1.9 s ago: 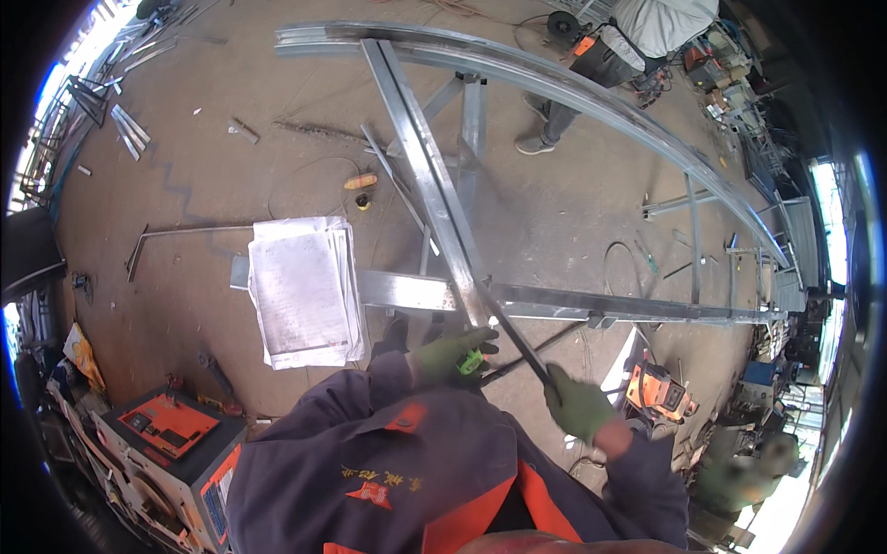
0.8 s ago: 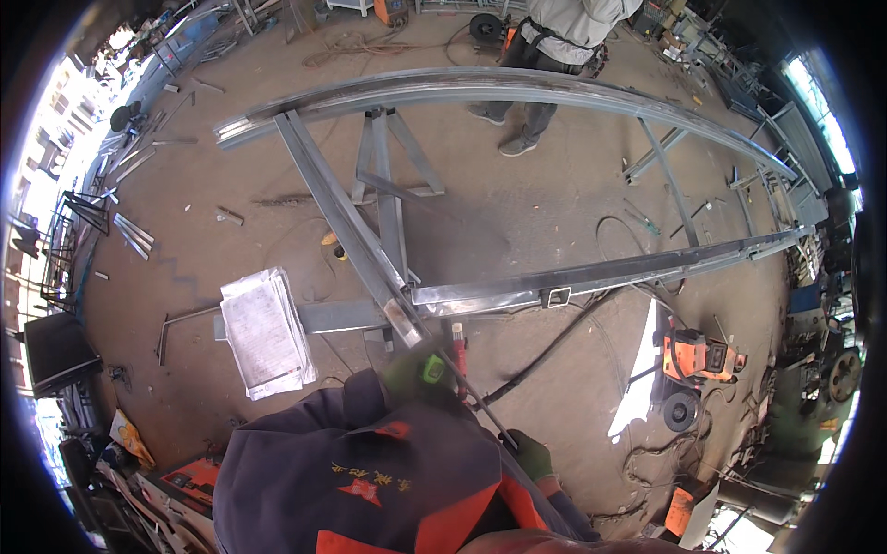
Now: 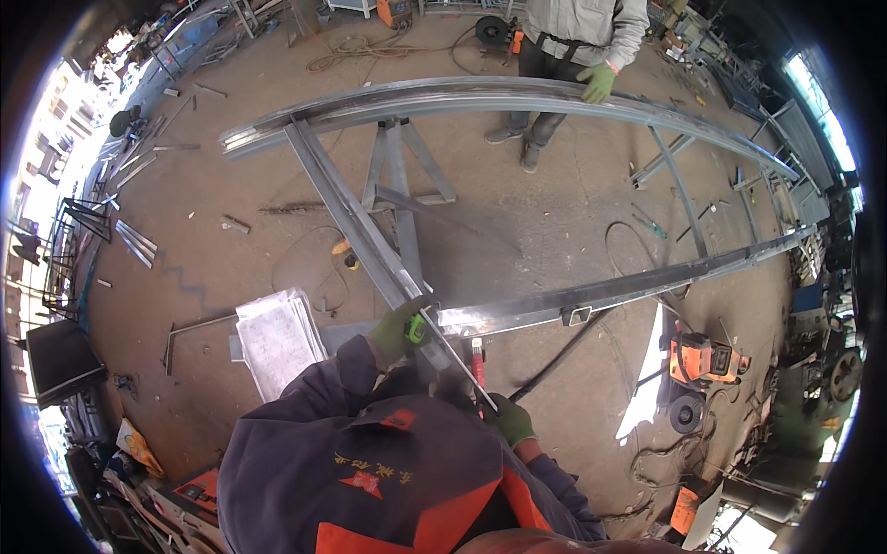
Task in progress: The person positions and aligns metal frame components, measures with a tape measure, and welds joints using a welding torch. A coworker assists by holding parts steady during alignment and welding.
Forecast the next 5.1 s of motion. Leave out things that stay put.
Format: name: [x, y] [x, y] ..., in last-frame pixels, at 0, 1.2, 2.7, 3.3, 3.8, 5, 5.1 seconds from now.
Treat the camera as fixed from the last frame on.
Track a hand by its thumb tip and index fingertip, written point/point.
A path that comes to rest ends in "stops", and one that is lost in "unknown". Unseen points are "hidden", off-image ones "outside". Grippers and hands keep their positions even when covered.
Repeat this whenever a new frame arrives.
green tape measure: [416, 328] [412, 331] [408, 329] [406, 331] [406, 328] [428, 362] [429, 364]
short flat metal strip: [387, 267] [380, 263] [376, 243] [372, 243] [373, 241] [386, 259] [385, 261]
left hand: [419, 304]/[430, 311] [415, 315]/[427, 317] [409, 305]/[425, 309] [404, 303]/[422, 305] [410, 314]/[421, 304] [440, 365]/[445, 344] [439, 372]/[444, 344]
right hand: [482, 405]/[483, 400] [476, 410]/[478, 401] [472, 413]/[479, 391] [474, 410]/[478, 398] [468, 410]/[477, 388] [501, 441]/[500, 425] [504, 445]/[503, 429]

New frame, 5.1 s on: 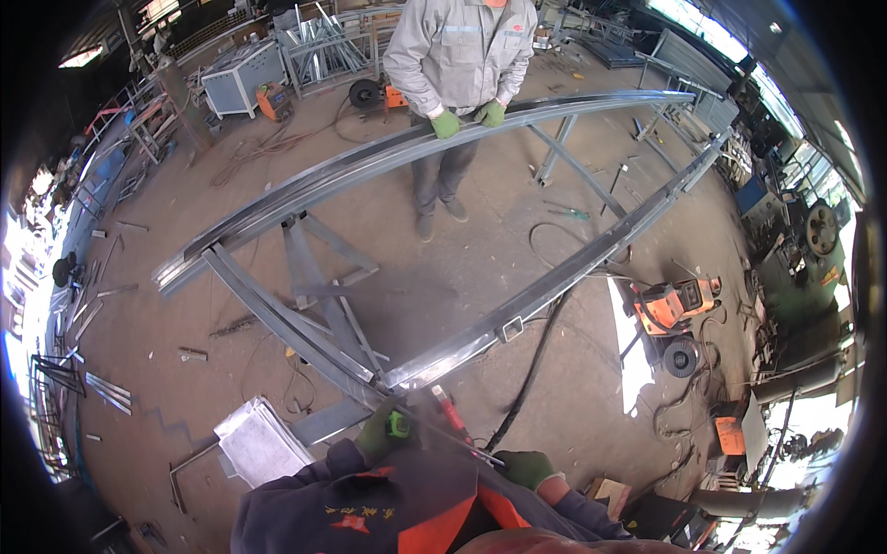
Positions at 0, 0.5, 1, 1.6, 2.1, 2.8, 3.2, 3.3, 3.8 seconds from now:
green tape measure: [398, 425] [407, 427] [411, 429] [414, 430] [414, 432] [412, 434] [408, 443] [406, 446] [384, 437]
short flat metal strip: [322, 349] [324, 354] [328, 354] [339, 366] [337, 363] [344, 368] [336, 363] [333, 362] [307, 348]
left hand: [409, 429]/[404, 403] [399, 399]/[418, 408] [402, 400]/[421, 407] [412, 412]/[424, 410] [425, 429]/[425, 411] [409, 407]/[427, 411] [409, 412]/[423, 425] [407, 412]/[421, 427] [394, 421]/[403, 415]
right hand: [495, 470]/[490, 456] [509, 470]/[506, 461] [510, 470]/[508, 462] [508, 476]/[510, 463] [507, 477]/[507, 461] [502, 474]/[496, 460] [487, 459]/[479, 441] [476, 453]/[470, 436] [423, 419]/[426, 409]

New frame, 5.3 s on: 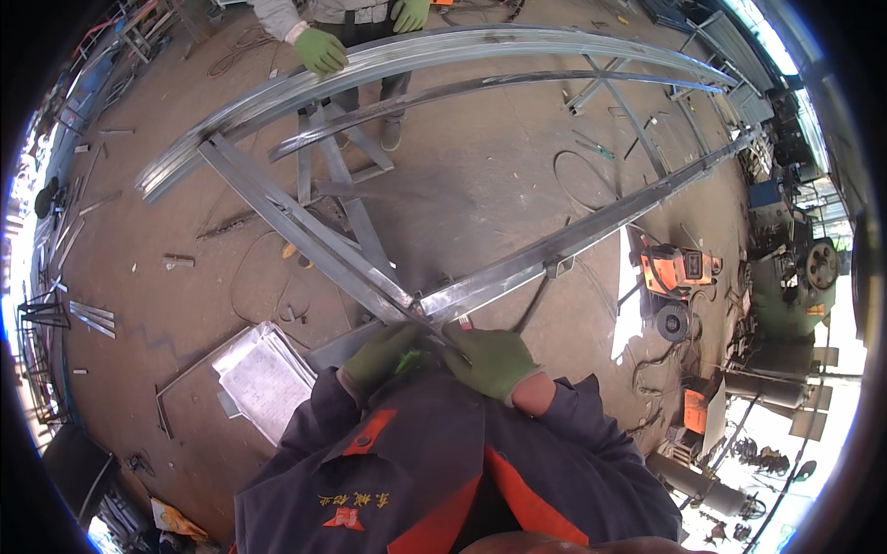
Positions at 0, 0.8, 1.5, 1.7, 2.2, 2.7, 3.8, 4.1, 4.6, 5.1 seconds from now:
green tape measure: [407, 361] [484, 259] [473, 259] [470, 259] [470, 258] [479, 259] stops
left hand: [420, 344]/[432, 325] [414, 258]/[405, 235] [402, 269]/[389, 250] stops
right hand: [448, 355]/[449, 331] [469, 275]/[488, 234] [465, 267]/[481, 234] [464, 267]/[478, 235] [460, 267]/[476, 234] [468, 260]/[483, 231] stops

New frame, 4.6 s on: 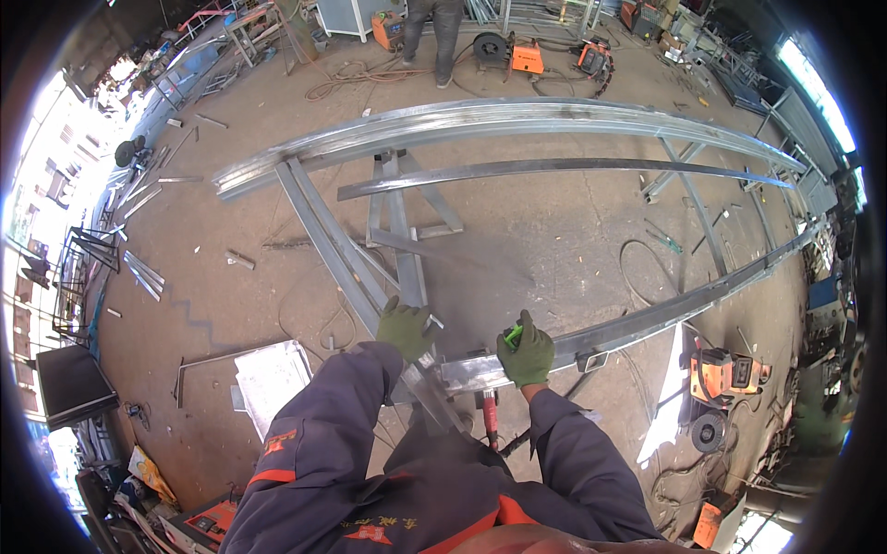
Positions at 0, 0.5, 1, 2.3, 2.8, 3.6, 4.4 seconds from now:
green tape measure: [513, 335] [513, 336] [512, 336] [513, 335] [512, 336] [519, 330] [462, 404]
short flat metal strip: [363, 285] [361, 284] [362, 285] [363, 287] [363, 285] [372, 296] [375, 303]
right hand: [503, 338]/[524, 310] [501, 338]/[524, 310] [501, 337]/[524, 310] [502, 336]/[525, 309] [504, 337]/[524, 310] [504, 334]/[531, 308] [452, 413]/[470, 379]

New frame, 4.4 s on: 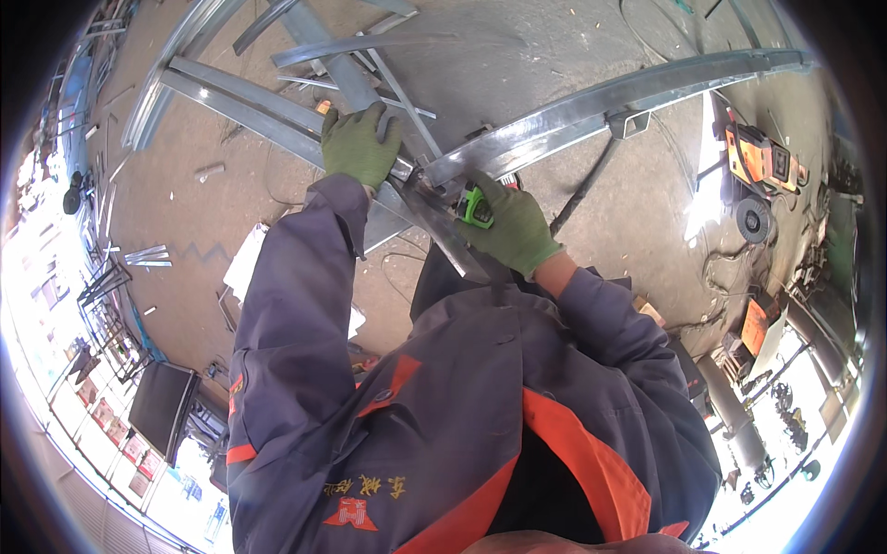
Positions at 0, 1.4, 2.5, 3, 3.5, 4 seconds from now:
green tape measure: [474, 206] [522, 256] hidden hidden [347, 239] [347, 239]
short flat metal strip: [308, 134] [301, 136] [307, 159] [311, 138] [309, 131] [347, 147]
left hand: [396, 121]/[382, 110] [357, 151]/[356, 132] [394, 247]/[382, 224] [399, 251]/[375, 222] [436, 183]/[452, 179] [470, 197]/[485, 198]
right hand: [461, 227]/[471, 175] [505, 280]/[515, 238] [456, 233]/[469, 194] [458, 236]/[464, 233] [454, 257]/[452, 235] [517, 308]/[500, 256]

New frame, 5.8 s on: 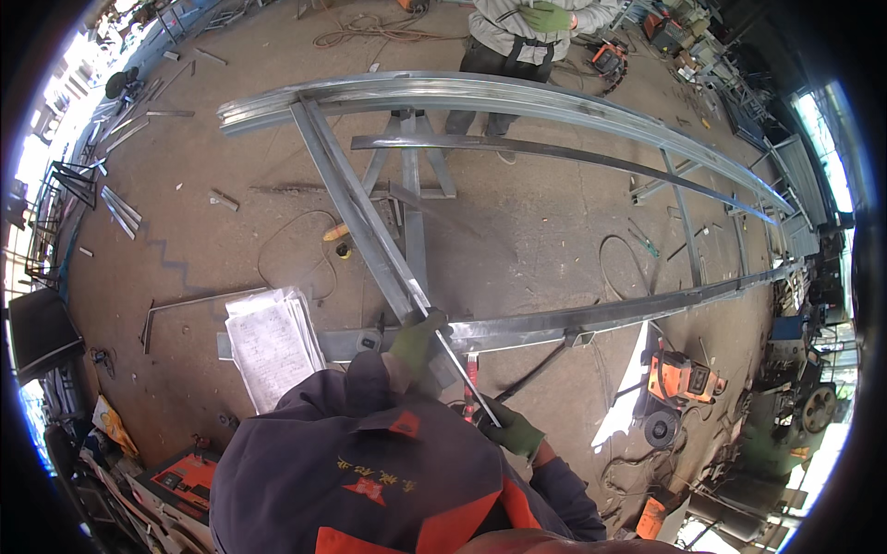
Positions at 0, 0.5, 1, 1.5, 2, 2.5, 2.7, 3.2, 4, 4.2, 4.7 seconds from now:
short flat metal strip: [399, 270] [389, 259] [380, 252] [370, 240] [375, 244] [374, 239] [375, 233] [394, 270] [403, 283] stops
left hand: [438, 316]/[439, 313] [434, 311]/[436, 309] [432, 315]/[431, 320] [421, 314]/[401, 314] [443, 326]/[441, 311] [446, 341]/[449, 322] [446, 338]/[450, 319] [460, 388]/[466, 365] [453, 453]/[452, 433] [459, 451]/[454, 437] [510, 457]/[500, 451]
right hand: [482, 428]/[477, 395] [471, 421]/[468, 390] [464, 415]/[465, 386] [453, 406]/[454, 381] [457, 415]/[462, 392] [439, 460]/[441, 452] [444, 454]/[440, 447] [440, 476]/[439, 476] [400, 492]/[402, 488] [441, 497]/[440, 493] [507, 504]/[505, 501]

